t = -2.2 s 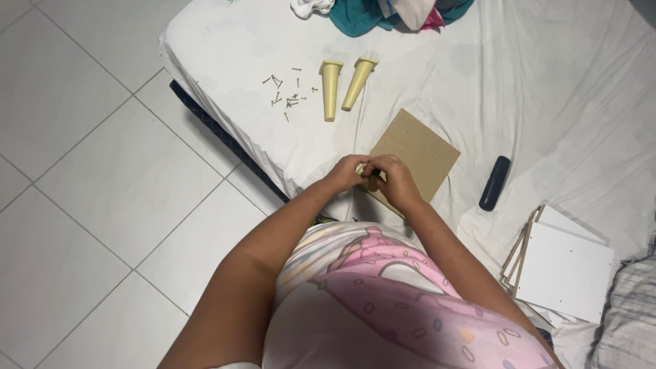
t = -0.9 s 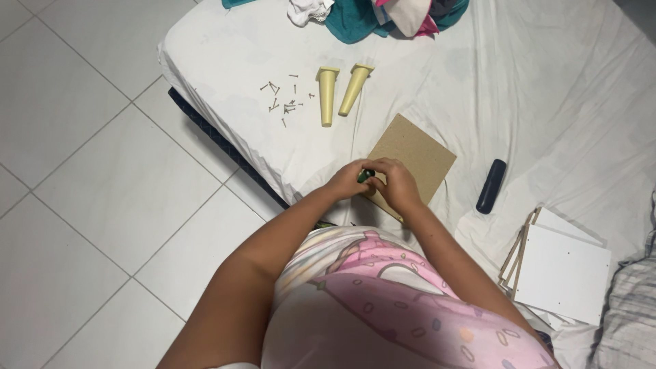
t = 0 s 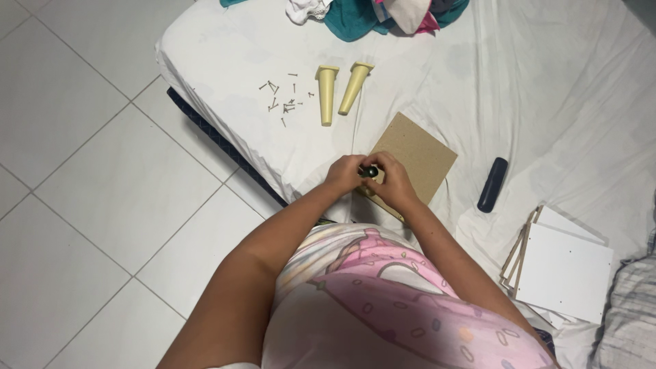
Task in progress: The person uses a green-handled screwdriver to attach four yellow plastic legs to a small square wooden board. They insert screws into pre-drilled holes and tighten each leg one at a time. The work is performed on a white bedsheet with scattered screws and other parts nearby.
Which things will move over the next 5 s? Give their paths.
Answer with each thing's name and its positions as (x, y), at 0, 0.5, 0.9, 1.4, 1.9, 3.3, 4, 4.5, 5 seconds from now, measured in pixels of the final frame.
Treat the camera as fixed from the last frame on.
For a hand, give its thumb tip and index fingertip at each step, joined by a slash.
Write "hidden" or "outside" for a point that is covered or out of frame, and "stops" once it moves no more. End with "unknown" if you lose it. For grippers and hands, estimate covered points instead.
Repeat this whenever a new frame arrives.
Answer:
green-handled screwdriver: (370, 171) (387, 147) (412, 180) (399, 183) (399, 184) (386, 181) (379, 175) (380, 172) (376, 171)
yellow plastic leg: (365, 187) (370, 182) hidden hidden hidden (376, 180) (371, 175) (370, 172) hidden
left hand: (366, 181)/(366, 167) (388, 152)/(383, 139) (405, 194)/(407, 175) (388, 192)/(391, 181) (388, 191)/(390, 180) (380, 187)/(382, 171) (377, 184)/(380, 167) (376, 177)/(372, 167) (374, 176)/(370, 166)
right hand: (366, 180)/(368, 165) (380, 155)/(389, 137) (402, 183)/(409, 172) (390, 189)/(399, 178) (390, 189)/(399, 177) (384, 190)/(380, 174) (388, 181)/(379, 176) (376, 178)/(380, 167) (383, 181)/(371, 171)

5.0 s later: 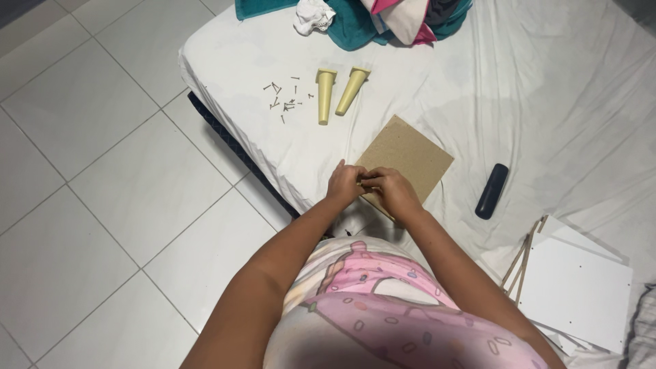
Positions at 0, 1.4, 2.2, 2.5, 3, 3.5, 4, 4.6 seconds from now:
green-handled screwdriver: (366, 180) (375, 181) (372, 181) (374, 183) (374, 183) (379, 181) (378, 179) (380, 194)
left hand: (369, 189)/(365, 178) (371, 191)/(372, 174) (373, 192)/(373, 172) (374, 192)/(368, 182) (378, 191)/(382, 175) (375, 189)/(372, 178) (374, 188)/(377, 176) (381, 202)/(379, 191)
right hand: (372, 191)/(361, 181) (371, 187)/(373, 176) (370, 187)/(369, 175) (371, 187)/(375, 178) (389, 183)/(376, 172) (372, 188)/(379, 177) (373, 186)/(377, 167) (382, 200)/(378, 189)

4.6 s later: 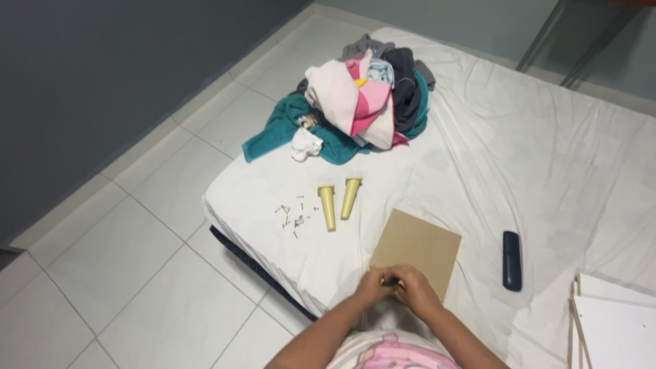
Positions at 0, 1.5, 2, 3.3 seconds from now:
green-handled screwdriver: (392, 282) (387, 285) (384, 282) (430, 256)
yellow plastic leg: hidden (373, 284) (374, 284) (383, 254)
left hand: (397, 288)/(393, 278) (374, 295)/(379, 278) (376, 297)/(379, 282) (382, 259)/(382, 246)
right hand: (395, 288)/(389, 277) (389, 292)/(384, 282) (392, 287)/(386, 274) (442, 256)/(449, 246)

